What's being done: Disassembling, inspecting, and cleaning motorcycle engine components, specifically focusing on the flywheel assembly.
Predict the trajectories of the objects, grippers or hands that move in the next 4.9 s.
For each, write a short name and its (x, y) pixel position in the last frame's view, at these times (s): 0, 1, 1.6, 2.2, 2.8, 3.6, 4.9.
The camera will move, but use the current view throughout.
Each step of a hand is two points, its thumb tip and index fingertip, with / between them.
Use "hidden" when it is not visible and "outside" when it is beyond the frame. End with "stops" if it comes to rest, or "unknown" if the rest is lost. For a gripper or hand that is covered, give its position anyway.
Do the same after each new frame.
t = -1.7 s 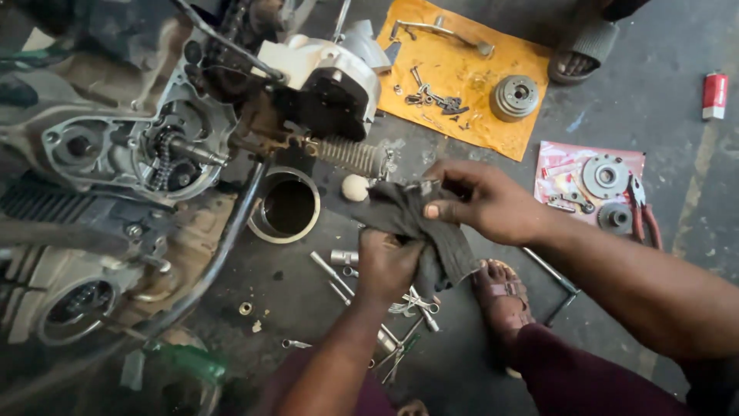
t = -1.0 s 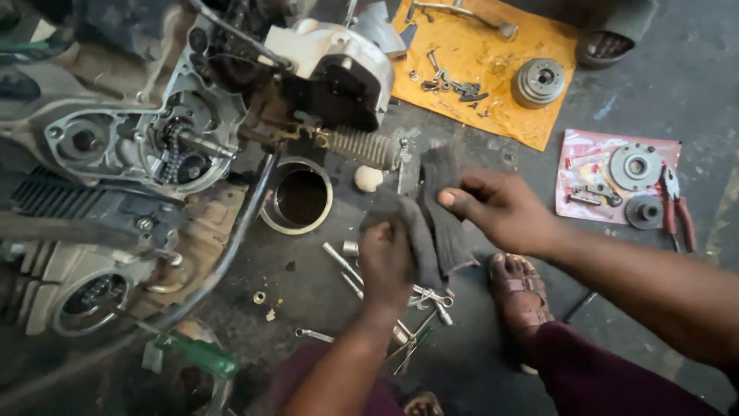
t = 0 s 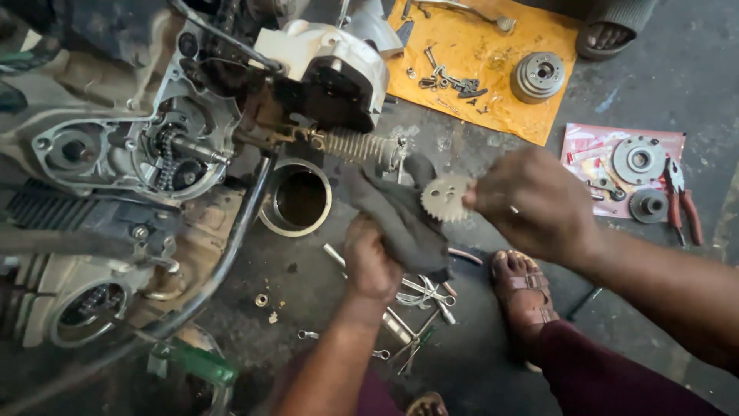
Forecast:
dark grey cloth rag: (401, 220) (385, 231) (421, 162) (439, 159) (606, 186) (550, 191) (484, 220)
small toothed metal sprocket: (448, 198) (502, 143) (494, 115) stops
round metal flywheel: (537, 76) (537, 76) (526, 58) (631, 4) (706, 101) (638, 167) (557, 170)
left hand: (385, 220)/(393, 207) (429, 180)/(436, 178) (459, 131)/(452, 112) (467, 147)/(466, 130) (603, 171)/(614, 135) (600, 166)/(576, 138) (485, 162)/(525, 153)
right hand: (471, 201)/(473, 183) (515, 142)/(513, 131) (501, 92)/(524, 44) (686, 6)/(605, 6) (720, 127)/(660, 79) (601, 205)/(603, 142) (576, 165)/(528, 167)

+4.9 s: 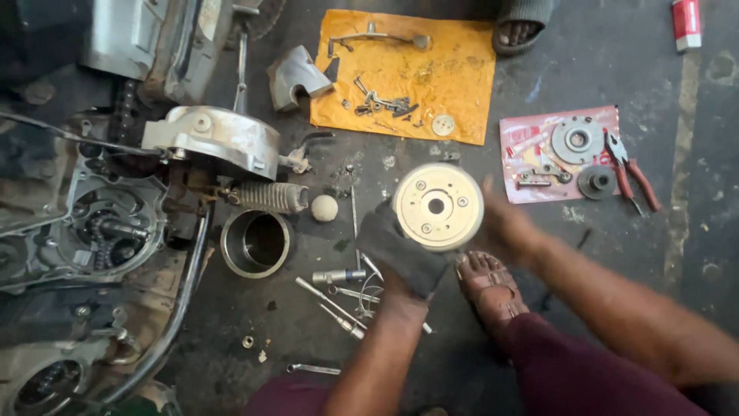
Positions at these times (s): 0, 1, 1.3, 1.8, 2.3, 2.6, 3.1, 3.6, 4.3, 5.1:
dark grey cloth rag: (401, 254) (394, 251) (393, 249) (389, 257) (390, 260) (382, 277) (298, 329) (202, 393) (228, 413) (237, 415)
round metal flywheel: (436, 206) (425, 202) (424, 200) (426, 213) (429, 214) (411, 223) (326, 286) (233, 344) (246, 367) (266, 373)
small green-handled screwdriver: hidden hidden hidden hidden hidden hidden (386, 361) (386, 361) (386, 361) (395, 310)
left hand: (389, 200)/(430, 181) (377, 205)/(423, 175) (377, 208)/(417, 176) (382, 212)/(420, 184) (381, 212)/(420, 181) (361, 234)/(394, 206) (280, 294)/(301, 268) (191, 369)/(209, 339) (203, 384)/(225, 354) outside
right hand: (488, 180)/(453, 185) (429, 241)/(416, 206) (424, 244)/(413, 199) (417, 254)/(423, 214) (412, 254)/(425, 214) (489, 215)/(505, 171) (526, 240)/(533, 237) (397, 281)/(385, 270) (403, 339)/(389, 327) (431, 342)/(434, 339)

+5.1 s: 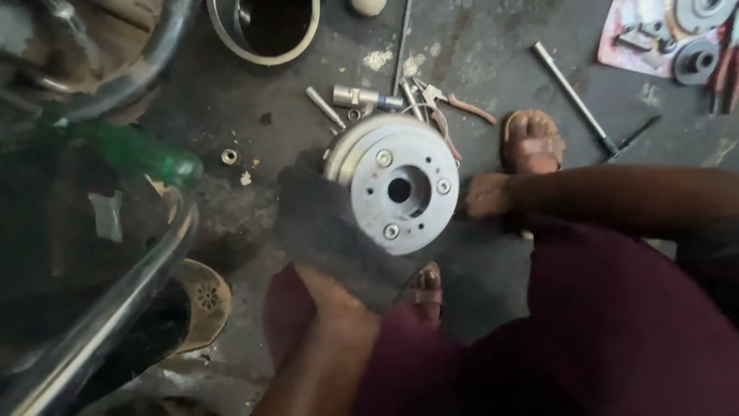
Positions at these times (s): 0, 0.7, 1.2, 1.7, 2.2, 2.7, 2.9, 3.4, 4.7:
dark grey cloth rag: (329, 237) (422, 173) (549, 51) (549, 40) (541, 50) (548, 51) (548, 47) (551, 52) (540, 1)
round metal flywheel: (394, 185) (448, 147) (571, 21) (571, 11) (568, 25) (575, 24) (572, 23) (570, 28) outside
small green-handled screwdriver: (493, 157) (564, 66) outside outside outside outside outside outside outside
left hand: (356, 278)/(367, 250) (421, 182)/(428, 166) (531, 6)/outside outside (527, 7)/outside (533, 5)/outside (534, 4)/outside (536, 1)/outside outside
right hand: (476, 212)/(476, 211) (569, 86)/(548, 68) (643, 17)/outside (646, 9)/outside outside outside outside (615, 5)/outside outside

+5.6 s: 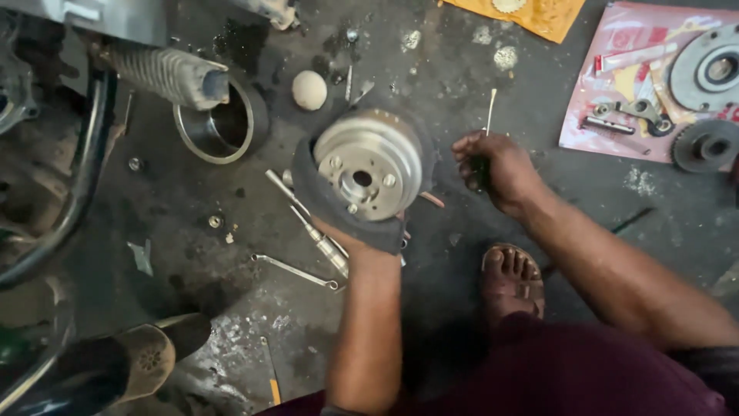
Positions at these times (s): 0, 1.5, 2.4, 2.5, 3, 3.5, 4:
dark grey cloth rag: (337, 215) (380, 190) (325, 203) (320, 205) (326, 219) (420, 194) (375, 217)
round metal flywheel: (367, 169) (414, 153) (324, 157) (319, 159) (327, 169) (387, 146) (380, 166)
small green-handled screwdriver: (486, 133) (458, 151) (310, 170) (300, 173) (322, 173) (461, 127) (475, 141)
left hand: (317, 155)/(343, 126) (360, 182)/(377, 157) (325, 212)/(326, 193) (315, 210)/(321, 191) (301, 214)/(313, 193) (390, 210)/(370, 182) (327, 182)/(348, 144)
right hand: (474, 144)/(458, 153) (503, 163)/(481, 153) (357, 206)/(347, 194) (351, 208)/(322, 178) (380, 203)/(338, 169) (435, 128)/(396, 131) (464, 133)/(439, 142)

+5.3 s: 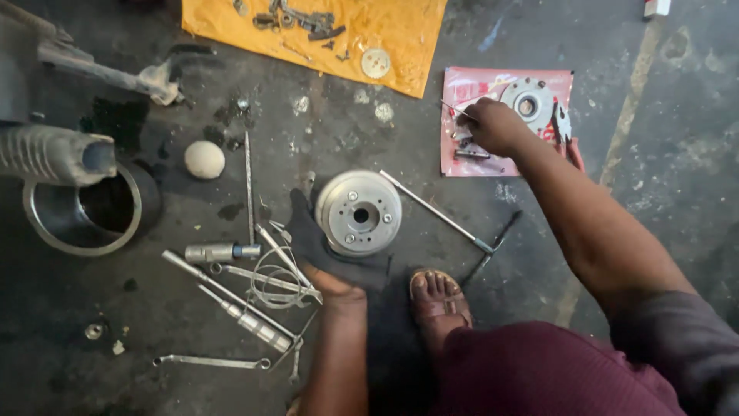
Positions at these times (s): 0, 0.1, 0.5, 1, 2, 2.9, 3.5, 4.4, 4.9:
dark grey cloth rag: (329, 252) (327, 257) (301, 259) (238, 275) (249, 281) (293, 256) (297, 266) (286, 286) (290, 281)
round metal flywheel: (358, 213) (354, 219) (321, 207) (254, 226) (268, 229) (303, 205) (305, 208) (307, 226) (311, 225)
small green-handled screwdriver: (461, 112) (467, 114) (410, 170) (296, 232) (451, 117) (447, 115) (446, 115) (335, 230) (329, 217)
left hand: (289, 230)/(320, 213) (284, 224)/(315, 204) (246, 240)/(271, 211) (250, 267)/(267, 264) (229, 276)/(233, 222) (249, 218)/(269, 186) (239, 231)/(248, 183) (240, 233)/(246, 181) (241, 228)/(272, 190)
right hand: (468, 123)/(463, 121) (475, 118)/(467, 113) (455, 177)/(436, 158) (358, 266)/(318, 239) (393, 174)/(376, 159) (443, 127)/(440, 115) (455, 139)/(442, 114) (384, 254)/(356, 229) (387, 241)/(351, 215)

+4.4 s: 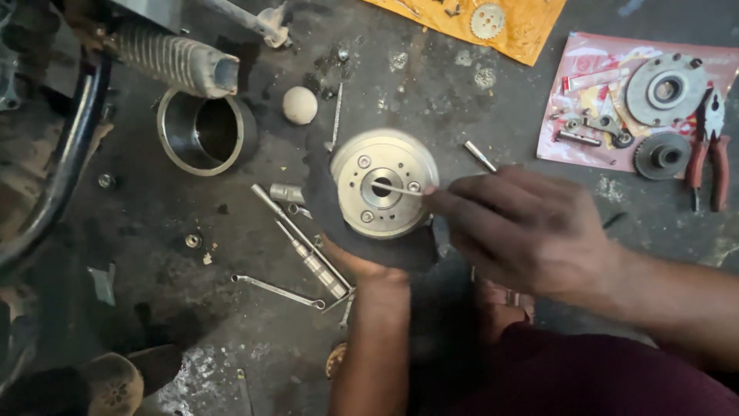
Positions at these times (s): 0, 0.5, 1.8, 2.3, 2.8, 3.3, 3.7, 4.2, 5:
dark grey cloth rag: (352, 237) (357, 233) (372, 243) (366, 242) (363, 173) (312, 187) (313, 228) (327, 239) (346, 242)
round metal flywheel: (383, 185) (387, 185) (401, 186) (388, 183) (374, 150) (316, 144) (333, 179) (346, 177) (371, 185)
small green-handled screwdriver: (410, 192) (407, 176) (414, 154) (513, 135) (436, 139) (410, 169) (456, 169) (453, 163) (447, 152)
left hand: (321, 177)/(336, 131) (324, 173)/(357, 143) (334, 175)/(374, 138) (319, 181)/(374, 151) (400, 183)/(366, 168) (338, 190)/(323, 167) (273, 189)/(302, 149) (275, 202)/(310, 158) (304, 171)/(354, 143)
right hand: (454, 228)/(431, 194) (461, 215)/(429, 179) (457, 154)/(450, 138) (457, 135)/(436, 128) (405, 121)/(358, 124) (409, 130)/(366, 129) (423, 180)/(408, 133) (480, 157)/(443, 155) (410, 178)/(393, 137)

